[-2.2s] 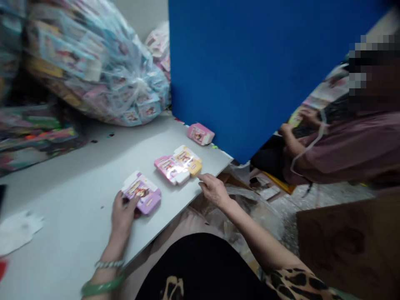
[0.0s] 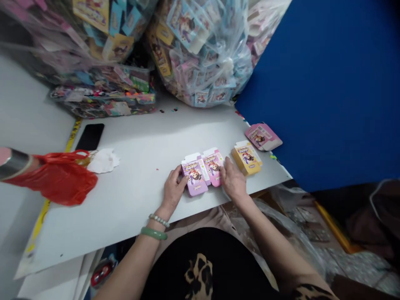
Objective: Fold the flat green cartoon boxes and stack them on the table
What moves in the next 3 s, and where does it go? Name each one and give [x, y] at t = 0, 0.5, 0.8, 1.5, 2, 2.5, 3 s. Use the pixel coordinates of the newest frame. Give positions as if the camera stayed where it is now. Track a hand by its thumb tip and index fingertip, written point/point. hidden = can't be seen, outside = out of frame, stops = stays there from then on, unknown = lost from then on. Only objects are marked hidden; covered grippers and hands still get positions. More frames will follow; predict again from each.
stack of flat yellow boxes: [248, 157] [239, 159] [235, 160] stops
left hand: [187, 176]/[183, 165] [188, 175]/[181, 164] [196, 183]/[185, 163] [184, 185]/[177, 172] [144, 208]/[143, 203] [144, 207]/[142, 201] [144, 213]/[142, 209]

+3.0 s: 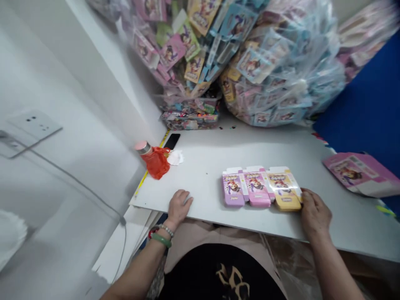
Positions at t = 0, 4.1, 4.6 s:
right hand: [307, 193]/[300, 191] [311, 177]/[305, 180] outside

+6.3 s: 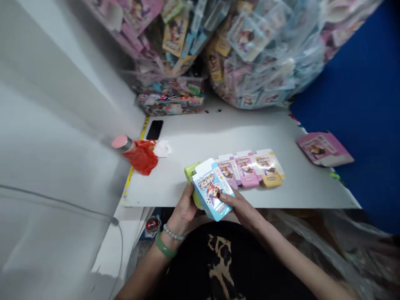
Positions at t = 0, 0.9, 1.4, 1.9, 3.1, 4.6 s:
stack of flat blue boxes: [213, 191] [305, 160] [290, 164] stops
stack of flat green boxes: [193, 182] [193, 185] [196, 185] [204, 212] [187, 187] [193, 187]
left hand: [194, 182]/[203, 181] [189, 182]/[188, 177] [191, 183]/[190, 177] [206, 208]/[214, 190] [178, 185]/[180, 178] [194, 185]/[193, 181]
right hand: [220, 195]/[213, 184] [308, 164]/[310, 159] [300, 169]/[303, 168] [214, 207]/[209, 179] [211, 202]/[210, 188] [215, 199]/[209, 196]

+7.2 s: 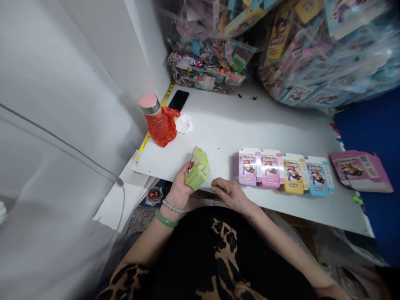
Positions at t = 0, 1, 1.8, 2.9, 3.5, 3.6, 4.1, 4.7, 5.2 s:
stack of flat purple boxes: [248, 167] [248, 167] [248, 167] [248, 167] [251, 155] [254, 153] [255, 152] [256, 152] [241, 151]
stack of flat pink boxes: [271, 169] [271, 169] [271, 169] [271, 169] [271, 169] [275, 160] [274, 159] [271, 156] [259, 156]
stack of flat yellow boxes: [294, 174] [294, 174] [294, 174] [294, 174] [294, 174] [299, 167] [305, 167] [295, 164] [285, 162]
stack of flat blue boxes: [318, 177] [318, 177] [318, 177] [318, 177] [318, 177] [322, 172] [331, 174] [318, 166] [309, 164]
stack of flat green boxes: [198, 168] [182, 172] [182, 170] [181, 168] [223, 160] [225, 158] [216, 157] [215, 152] [215, 152]
white tissue: [184, 124] [184, 124] [187, 98] [195, 100] stops
left hand: [194, 162]/[198, 160] [183, 166]/[180, 162] [182, 160]/[180, 159] [184, 160]/[179, 159] [230, 156]/[222, 155] [233, 152]/[225, 152] [221, 152]/[216, 150] [220, 147]/[216, 147] [219, 149]/[213, 149]
right hand: [213, 189]/[216, 192] [196, 119]/[195, 122] [193, 100]/[189, 100] [192, 135]/[185, 130] [237, 176]/[231, 166] [239, 173]/[233, 163] [239, 173]/[235, 165] [321, 170]/[325, 169] [308, 168]/[313, 164]

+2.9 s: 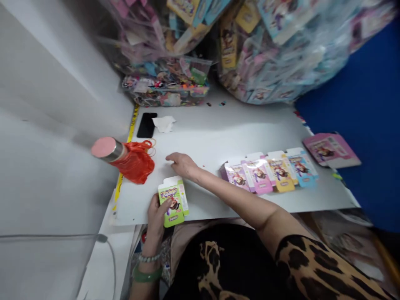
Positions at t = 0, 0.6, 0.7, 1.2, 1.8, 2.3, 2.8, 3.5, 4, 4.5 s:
stack of flat purple boxes: [238, 178] [241, 167] [242, 164] [244, 163] [245, 162] [229, 163] [239, 169] stops
stack of flat pink boxes: [259, 174] [259, 174] [264, 164] [263, 162] [259, 158] [248, 161] [262, 167] stops
stack of flat yellow boxes: [281, 172] [281, 172] [288, 164] [294, 166] [283, 161] [273, 162] [285, 168] stops
stack of flat blue boxes: [302, 167] [302, 167] [308, 162] [317, 165] [301, 155] [293, 157] [307, 166] stops
stack of flat green boxes: [173, 203] [215, 178] [216, 175] [207, 176] [204, 173] [204, 171] [211, 175] [214, 178] stops
green cartoon box: hidden hidden hidden hidden hidden hidden hidden [232, 221] [237, 214] [234, 223]
left hand: [173, 197]/[168, 193] [221, 175]/[213, 175] [223, 170]/[214, 170] [211, 174]/[205, 171] [208, 169]/[204, 168] [208, 170]/[201, 171] [214, 176]/[212, 176] [234, 208]/[240, 199] [241, 213]/[232, 204] unknown
right hand: [175, 163]/[166, 158] [234, 193]/[225, 183] [235, 188]/[227, 179] [236, 190]/[228, 182] [307, 162]/[309, 159] [296, 164]/[298, 157] [265, 184]/[258, 175] [234, 211]/[231, 206] [241, 209]/[233, 204] [241, 216]/[236, 201]

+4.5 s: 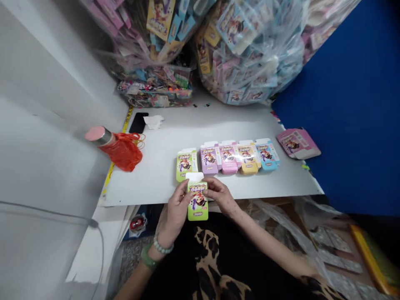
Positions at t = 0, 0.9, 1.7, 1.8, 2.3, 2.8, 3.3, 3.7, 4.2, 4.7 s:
stack of flat purple boxes: [210, 158] [210, 158] [210, 158] [210, 158] [210, 158] [210, 158] [210, 158] [210, 158] [210, 158] [201, 157]
stack of flat pink boxes: [229, 157] [229, 157] [229, 157] [229, 157] [229, 157] [229, 157] [229, 157] [229, 157] [229, 157] [220, 154]
stack of flat yellow boxes: [248, 157] [248, 157] [248, 157] [248, 157] [248, 157] [248, 157] [248, 157] [248, 157] [248, 157] [238, 152]
stack of flat blue boxes: [267, 155] [267, 155] [267, 155] [267, 155] [267, 155] [267, 155] [267, 155] [267, 155] [267, 155] [256, 147]
green cartoon box: [198, 199] [207, 214] [207, 216] [208, 216] [210, 218] [209, 218] [209, 218] [206, 218] [211, 202] [215, 189]
right hand: [203, 193]/[203, 183] [207, 199]/[209, 202] [209, 201]/[203, 200] [209, 200]/[204, 199] [214, 205]/[207, 204] [211, 204]/[205, 206] [206, 201]/[205, 208] [211, 207]/[202, 199] [217, 186]/[211, 181] [247, 157]/[255, 148]

